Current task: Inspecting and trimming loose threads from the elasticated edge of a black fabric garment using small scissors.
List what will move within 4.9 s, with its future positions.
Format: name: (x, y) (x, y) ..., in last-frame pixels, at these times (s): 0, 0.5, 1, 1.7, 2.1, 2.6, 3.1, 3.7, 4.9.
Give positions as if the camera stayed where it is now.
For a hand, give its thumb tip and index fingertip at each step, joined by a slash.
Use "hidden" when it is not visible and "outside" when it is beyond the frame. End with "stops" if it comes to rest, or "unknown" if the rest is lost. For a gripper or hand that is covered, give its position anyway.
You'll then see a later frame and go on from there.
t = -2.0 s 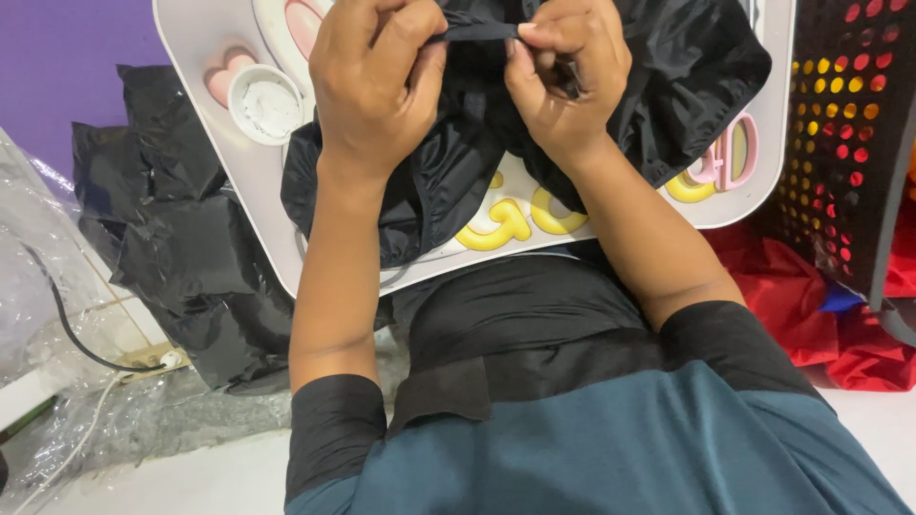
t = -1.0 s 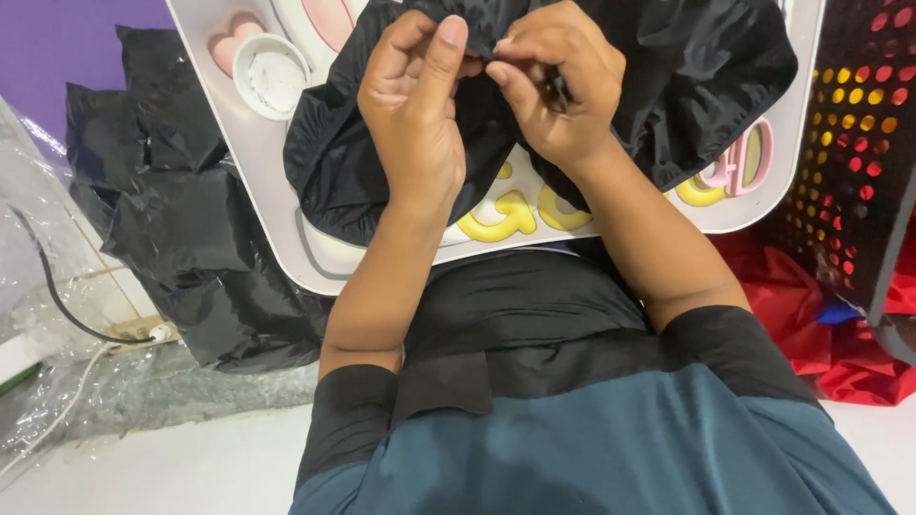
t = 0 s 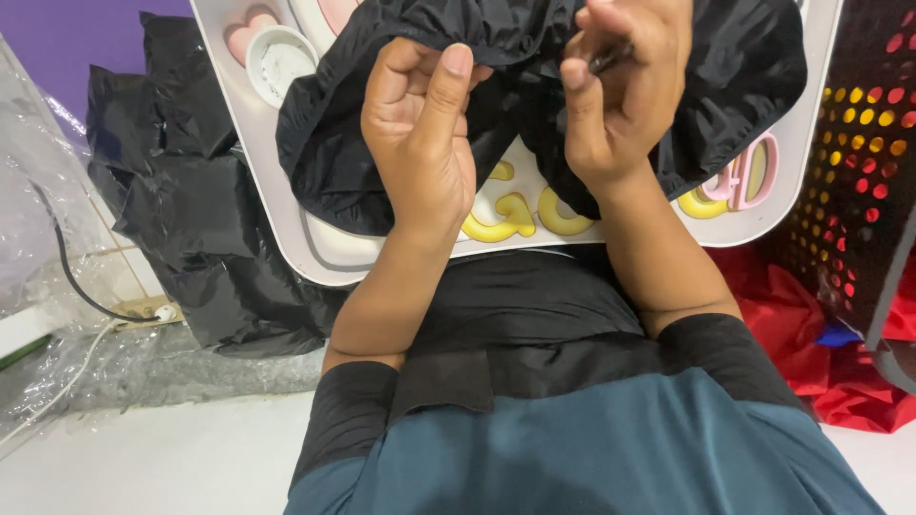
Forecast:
black elasticated fabric garment: (530, 86) (511, 96) (499, 100) (497, 108) (496, 107) (504, 107) (499, 107) (511, 88) (504, 86)
small black thread snips: (608, 59) (540, 70) (519, 71) (516, 74) (516, 74) (542, 73) (515, 74) (555, 100) (624, 114)
left hand: (459, 55)/(450, 57) (444, 60)/(435, 53) (455, 67)/(443, 56) (452, 69)/(438, 62) (452, 73)/(439, 66) (453, 69)/(444, 58) (454, 74)/(444, 66) (480, 89)/(480, 97) (375, 117)/(373, 79)
right hand: (583, 60)/(592, 9) (526, 88)/(547, 44) (516, 70)/(530, 47) (507, 88)/(523, 52) (510, 75)/(528, 55) (531, 91)/(552, 51) (507, 78)/(523, 51) (490, 100)/(532, 68) (618, 54)/(613, 62)

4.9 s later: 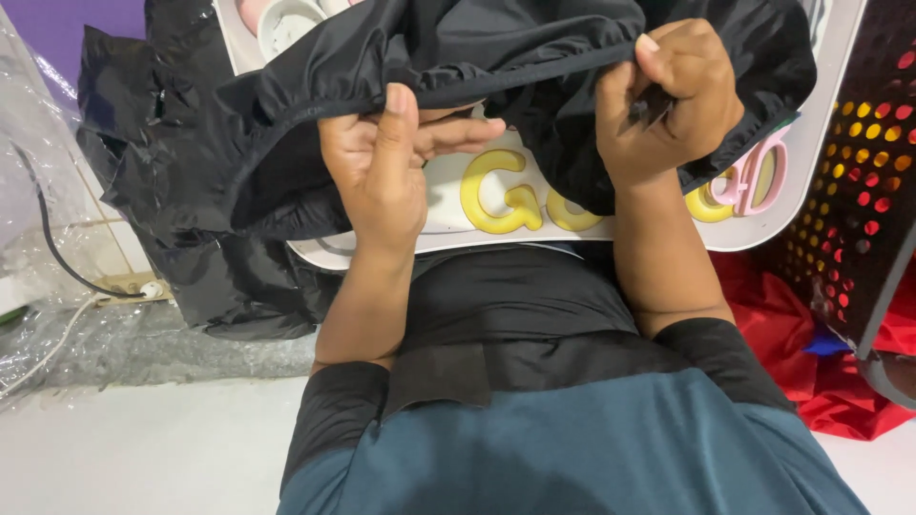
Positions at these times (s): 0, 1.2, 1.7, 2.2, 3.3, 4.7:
black elasticated fabric garment: (530, 72) (527, 72) (527, 76) (537, 78) (549, 105) (549, 87)
small black thread snips: (647, 109) (637, 102) (561, 158) (607, 146) (675, 58) (548, 156)
left hand: (396, 94)/(395, 55) (355, 108)/(388, 82) (391, 113)/(414, 120) (351, 117)/(402, 112) (429, 107)/(425, 136) (481, 82)/(497, 94)
right hand: (645, 48)/(641, 55) (623, 47)/(617, 47) (547, 82)/(540, 82) (596, 78)/(597, 72) (588, 66)/(594, 69) (539, 89)/(540, 73)

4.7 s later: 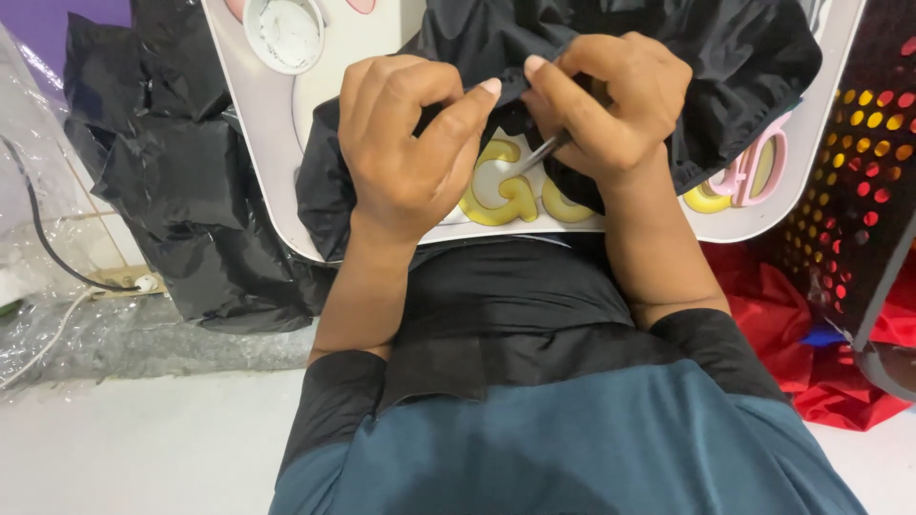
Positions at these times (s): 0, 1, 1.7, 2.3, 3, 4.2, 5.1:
black elasticated fabric garment: (544, 79) (549, 75) (554, 81) (546, 54) (565, 61) (542, 60) (526, 47)
small black thread snips: (544, 150) (615, 129) (671, 65) (571, 147) (561, 128) (578, 125) (551, 74)
left hand: (473, 73)/(490, 86) (358, 89)/(396, 76) (410, 93)/(398, 102) (438, 76)/(476, 89) (513, 137)/(508, 71) (454, 73)/(468, 110) (431, 62)/(458, 99)
right hand: (534, 81)/(535, 63) (628, 59)/(634, 60) (651, 13)/outside (555, 74)/(587, 61) (593, 47)/(583, 54) (520, 82)/(527, 69) (538, 93)/(554, 34)

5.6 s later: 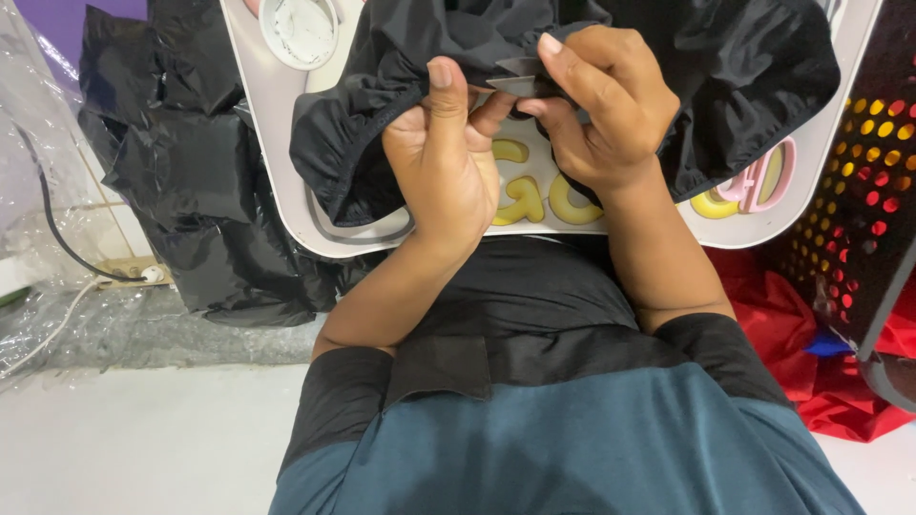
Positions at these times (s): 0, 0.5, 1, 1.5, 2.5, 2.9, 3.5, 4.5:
black elasticated fabric garment: (537, 50) (531, 45) (526, 47) (528, 48) (520, 39) stops
small black thread snips: (530, 80) (522, 84) (518, 85) (514, 83) (512, 85) (507, 88) (528, 86) (502, 93)
left hand: (442, 67)/(488, 71) (444, 70)/(478, 90) (443, 68)/(475, 105) (443, 68)/(484, 82) (438, 63)/(471, 70) (436, 67)/(472, 85) (424, 61)/(465, 93) (431, 67)/(454, 59)
right hand: (529, 91)/(551, 45) (528, 97)/(540, 52) (522, 93)/(534, 51) (524, 95)/(531, 57) (521, 95)/(529, 54) (518, 96)/(521, 59) (529, 105)/(534, 53) (513, 94)/(515, 65)

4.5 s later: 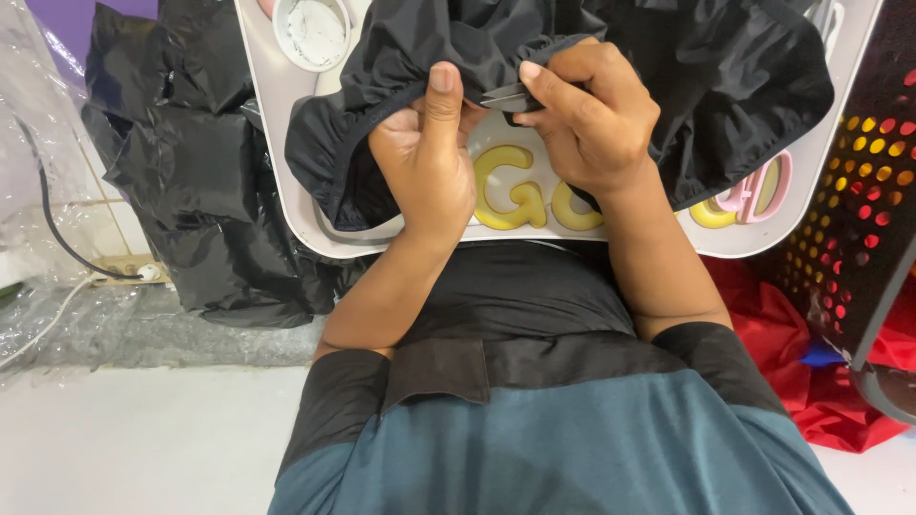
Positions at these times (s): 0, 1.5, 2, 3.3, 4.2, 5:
black elasticated fabric garment: (537, 50) (520, 54) (516, 55) (553, 57) (568, 71) (590, 84)
small black thread snips: (515, 99) (510, 99) (508, 100) (580, 140) (627, 92) (709, 35)
left hand: (448, 71)/(469, 64) (437, 71)/(466, 82) (434, 72)/(471, 91) (460, 86)/(435, 172) (552, 170)/(557, 135) (414, 72)/(404, 103)
right hand: (525, 100)/(529, 72) (518, 98)/(523, 74) (520, 97)/(522, 72) (565, 61)/(568, 69) (597, 42)/(590, 34) (646, 11)/(639, 28)

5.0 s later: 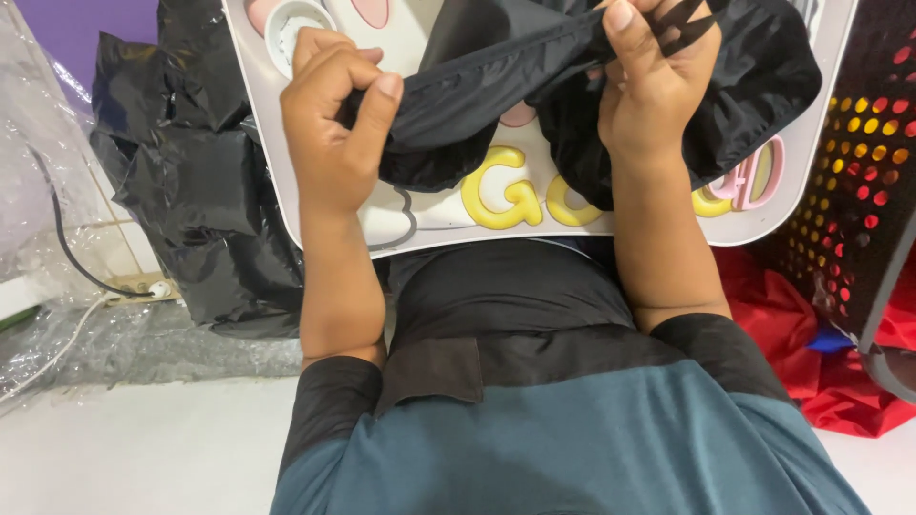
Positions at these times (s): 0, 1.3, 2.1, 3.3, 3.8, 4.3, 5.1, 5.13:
black elasticated fabric garment: (565, 79) (580, 62) (546, 52) (551, 15) (486, 31) (533, 58) (511, 59) (510, 57)
small black thread snips: (680, 24) (564, 134) (568, 142) (640, 41) (663, 60) (821, 36) (703, 20) (684, 37)
left hand: (391, 77)/(385, 108) (392, 82)/(422, 91) (226, 155)/(287, 175) outside outside/(213, 44) outside outside outside
right hand: (616, 5)/(613, 22) (581, 61)/(575, 61) (562, 80)/(554, 69) outside outside outside/(731, 23) outside (659, 5)/outside

